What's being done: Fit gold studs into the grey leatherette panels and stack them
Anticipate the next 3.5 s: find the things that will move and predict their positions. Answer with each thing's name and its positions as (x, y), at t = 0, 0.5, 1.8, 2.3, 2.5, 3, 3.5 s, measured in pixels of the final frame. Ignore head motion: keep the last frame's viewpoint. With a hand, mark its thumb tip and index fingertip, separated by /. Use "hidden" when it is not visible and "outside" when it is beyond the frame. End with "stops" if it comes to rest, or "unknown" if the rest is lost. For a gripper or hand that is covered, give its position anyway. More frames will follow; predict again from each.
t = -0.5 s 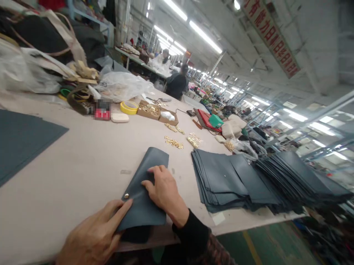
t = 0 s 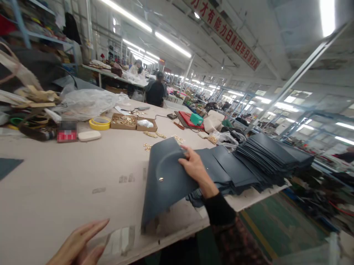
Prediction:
grey leatherette panel: (165, 177) (156, 185) stops
grey leatherette panel: (8, 166) (8, 166) outside (53, 252) (57, 242) (64, 234) (59, 241)
gold stud: (161, 179) hidden hidden hidden hidden hidden (208, 174)
right hand: (179, 161)/(179, 147) (191, 174)/(190, 169) unknown

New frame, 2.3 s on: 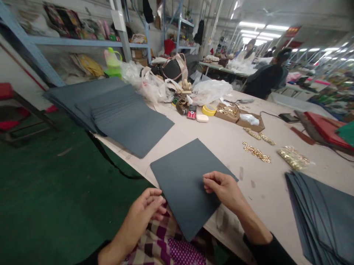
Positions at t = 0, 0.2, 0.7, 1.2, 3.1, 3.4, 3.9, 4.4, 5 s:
grey leatherette panel: (191, 184) (196, 181) (197, 178) (194, 180) (218, 190) (222, 191) (222, 168) (222, 168) (221, 189)
gold stud: hidden hidden hidden hidden (257, 164) (204, 182) hidden hidden hidden
left hand: (165, 198)/(164, 198) (168, 189)/(166, 183) (187, 165)/(190, 171) (188, 170)/(191, 172) (206, 216)/(205, 193) (203, 213)/(205, 193) (196, 199)/(196, 189) (197, 192)/(196, 193) (193, 203)/(205, 195)
right hand: (203, 179)/(203, 181) (195, 176)/(196, 178) (192, 172)/(195, 174) (189, 173)/(194, 173) (256, 169)/(257, 163) (208, 184)/(207, 185) (201, 188)/(205, 195) unknown

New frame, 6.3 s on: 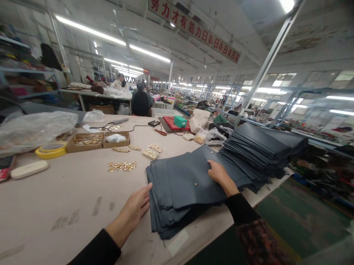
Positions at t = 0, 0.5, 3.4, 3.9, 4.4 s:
grey leatherette panel: (194, 179) (178, 180) (150, 180) (154, 184) (182, 185)
stack of studded grey panels: (185, 191) (180, 194) (151, 175) (154, 175) (181, 183)
gold stud: (195, 183) (181, 182) hidden hidden (194, 200)
left hand: (150, 185)/(149, 187) (164, 181)/(162, 184) unknown
right hand: (211, 170)/(207, 160) (198, 175)/(196, 168) (181, 197)/(178, 173) (180, 199)/(179, 187) (209, 182)/(206, 169)

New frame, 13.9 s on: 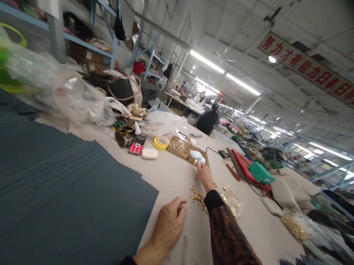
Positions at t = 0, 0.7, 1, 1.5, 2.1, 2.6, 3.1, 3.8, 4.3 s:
small clear bag of gold studs: (197, 164) (178, 212) (189, 216) (188, 216) (188, 216) (189, 212) (179, 218) stops
left hand: (186, 208)/(189, 204) (181, 192)/(183, 196) (189, 206)/(187, 199) (188, 209)/(186, 202) (187, 204)/(185, 200) (190, 219)/(183, 195) (175, 192)/(176, 192) (175, 190)/(173, 185) (173, 185)/(171, 186)
right hand: (197, 163)/(196, 168) (178, 198)/(175, 203) (185, 200)/(178, 200) (185, 199)/(182, 212) (184, 198)/(181, 206) (188, 199)/(187, 207) (189, 202)/(185, 201) (176, 208)/(171, 209) (175, 207)/(172, 206)

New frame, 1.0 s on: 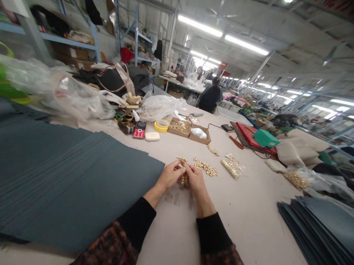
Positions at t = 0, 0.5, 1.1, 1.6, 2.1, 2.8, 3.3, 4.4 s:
small clear bag of gold studs: (184, 172) (183, 172) (183, 172) (184, 169) (176, 174) (175, 172) (174, 172) (179, 173)
left hand: (188, 169)/(187, 165) (188, 171)/(186, 167) (186, 167)/(185, 166) (190, 178)/(183, 163) (176, 161)/(177, 162) (175, 159)/(174, 156) (173, 156)/(173, 157) (180, 169)/(175, 155)
right hand: (184, 165)/(180, 167) (185, 164)/(184, 174) (183, 164)/(183, 171) (187, 164)/(187, 171) (187, 165)/(185, 166) (177, 171)/(174, 173) (176, 170)/(174, 171) (182, 166)/(178, 169)

